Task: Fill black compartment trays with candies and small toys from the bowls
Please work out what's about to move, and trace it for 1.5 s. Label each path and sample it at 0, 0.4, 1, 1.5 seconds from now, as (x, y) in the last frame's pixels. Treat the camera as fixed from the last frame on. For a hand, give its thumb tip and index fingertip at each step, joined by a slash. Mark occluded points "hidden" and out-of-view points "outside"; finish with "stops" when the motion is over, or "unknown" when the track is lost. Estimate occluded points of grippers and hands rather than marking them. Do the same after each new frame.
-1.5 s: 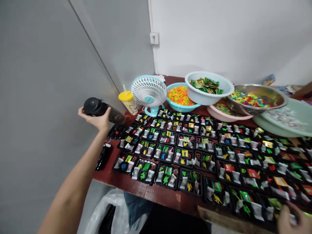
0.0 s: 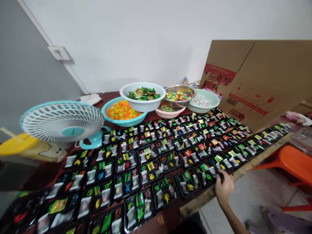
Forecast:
right hand: (219, 175)/(219, 170) (221, 180)/(220, 174) (219, 181)/(231, 176) (223, 182)/(234, 178)

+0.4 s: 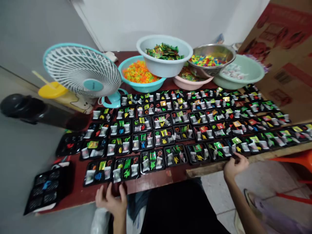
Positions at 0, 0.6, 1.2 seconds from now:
left hand: (122, 186)/(111, 184) (120, 188)/(117, 182) (122, 188)/(115, 181)
right hand: (233, 158)/(234, 153) (230, 158)/(246, 157) (234, 160)/(249, 160)

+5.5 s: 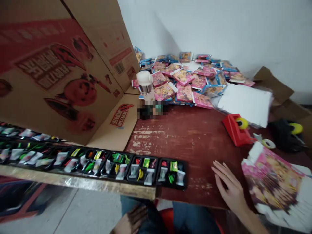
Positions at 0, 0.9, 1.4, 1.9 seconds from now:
pink printed packaging box: (272, 180) outside outside outside
right hand: (221, 178)/(216, 167) outside/(280, 231) outside outside

